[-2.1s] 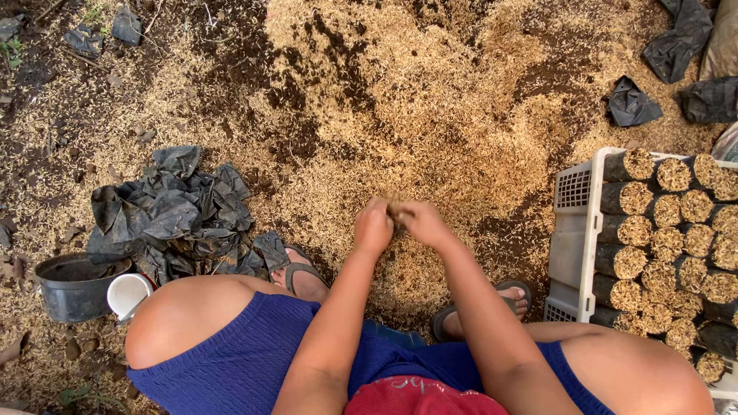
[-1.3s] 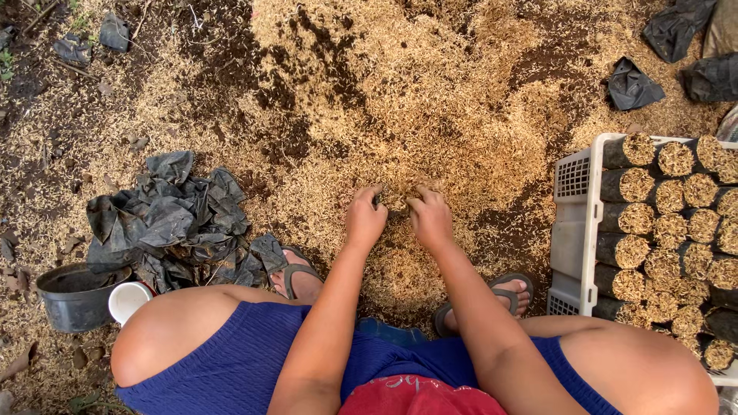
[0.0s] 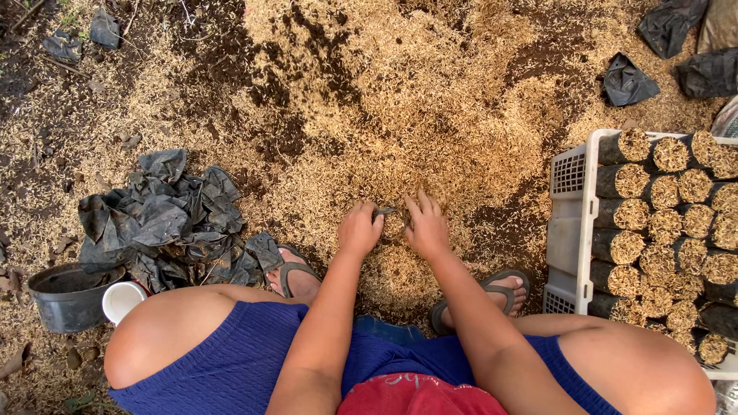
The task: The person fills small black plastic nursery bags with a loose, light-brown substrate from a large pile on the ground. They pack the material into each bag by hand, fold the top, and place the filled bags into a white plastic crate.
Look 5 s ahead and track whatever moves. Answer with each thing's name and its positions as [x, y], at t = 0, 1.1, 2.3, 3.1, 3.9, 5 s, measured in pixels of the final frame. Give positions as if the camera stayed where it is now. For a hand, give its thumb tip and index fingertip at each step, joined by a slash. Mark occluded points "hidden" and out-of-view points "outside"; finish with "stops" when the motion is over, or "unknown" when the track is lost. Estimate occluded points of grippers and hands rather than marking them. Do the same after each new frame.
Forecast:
left hand: [380, 217]/[374, 213] [385, 219]/[381, 207] [386, 217]/[381, 211] [393, 216]/[385, 204] stops
right hand: [409, 223]/[408, 197] [395, 229]/[402, 214] [399, 225]/[407, 206] [399, 227]/[414, 212] [457, 195]/[457, 191] [416, 209]/[411, 204]

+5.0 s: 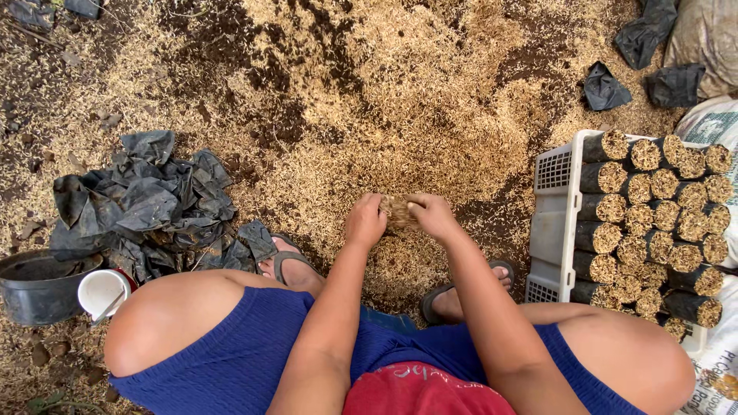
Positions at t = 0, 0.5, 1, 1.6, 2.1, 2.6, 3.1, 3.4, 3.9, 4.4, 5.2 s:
black nursery bag filled with substrate: [398, 216] [392, 221] [392, 219] [392, 224] [389, 219] [391, 220] [388, 221] [393, 219] [463, 178] outside [701, 345]
left hand: [383, 211]/[382, 199] [384, 211]/[381, 202] [386, 214]/[381, 205] [386, 217]/[386, 209] [385, 211]/[388, 213] [376, 215]/[373, 205] [378, 213]/[376, 208] [383, 217]/[376, 206] [384, 191]/[383, 184] [390, 204]/[383, 193] [385, 208]/[376, 193]
right hand: [411, 204]/[406, 200] [395, 220]/[398, 214] [391, 224]/[401, 207] [395, 218]/[398, 208] [388, 217]/[393, 214] [416, 212]/[417, 204] [387, 222]/[385, 219] [398, 212]/[405, 210] [456, 175]/[455, 178] outside outside

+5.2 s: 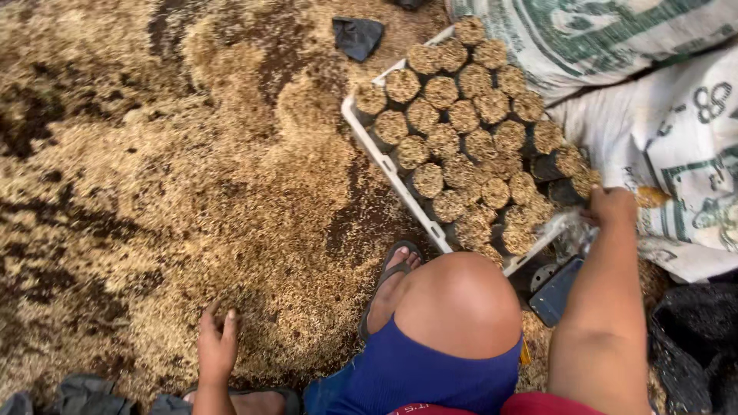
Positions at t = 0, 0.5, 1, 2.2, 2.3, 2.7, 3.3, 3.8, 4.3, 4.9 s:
black nursery bag filled with substrate: [575, 188] hidden hidden hidden hidden hidden hidden [544, 215] stops
crumpled black nursery bag: outside outside outside [172, 321] [178, 322] [182, 320] [184, 316] [191, 305] [193, 315] [194, 322]
left hand: [230, 311]/[218, 301] [192, 336]/[171, 334] [135, 407]/[128, 411] [150, 343]/[125, 330] [157, 344]/[130, 332] [177, 340]/[163, 343] [169, 342]/[146, 341] [159, 339]/[147, 340] [130, 355]/[154, 332] [161, 352]/[132, 335]

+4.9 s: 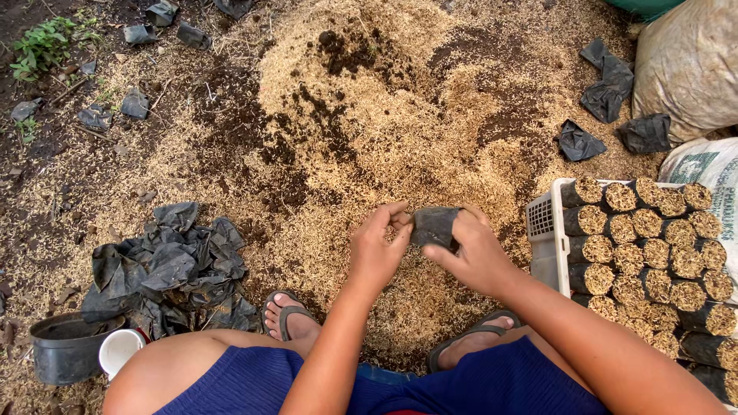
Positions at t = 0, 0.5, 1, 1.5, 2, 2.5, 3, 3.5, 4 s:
crumpled black nursery bag: [436, 227] [404, 224] [377, 263] [382, 267] [385, 271] [389, 274] [392, 274] [386, 272] [386, 270]
left hand: [408, 229]/[404, 207] [377, 231]/[375, 209] [373, 248]/[371, 243] [376, 268]/[369, 267] [382, 275]/[372, 267] [382, 275]/[384, 263] [379, 279]/[386, 264] [375, 270]/[377, 261] [370, 270]/[379, 261]
right hand: [428, 252]/[427, 228] [405, 249]/[403, 235] [392, 237]/[394, 235] [394, 262]/[414, 232] [411, 254]/[415, 239] [395, 255]/[396, 255] [395, 256]/[392, 260] [408, 273]/[434, 262] [402, 261]/[414, 247]

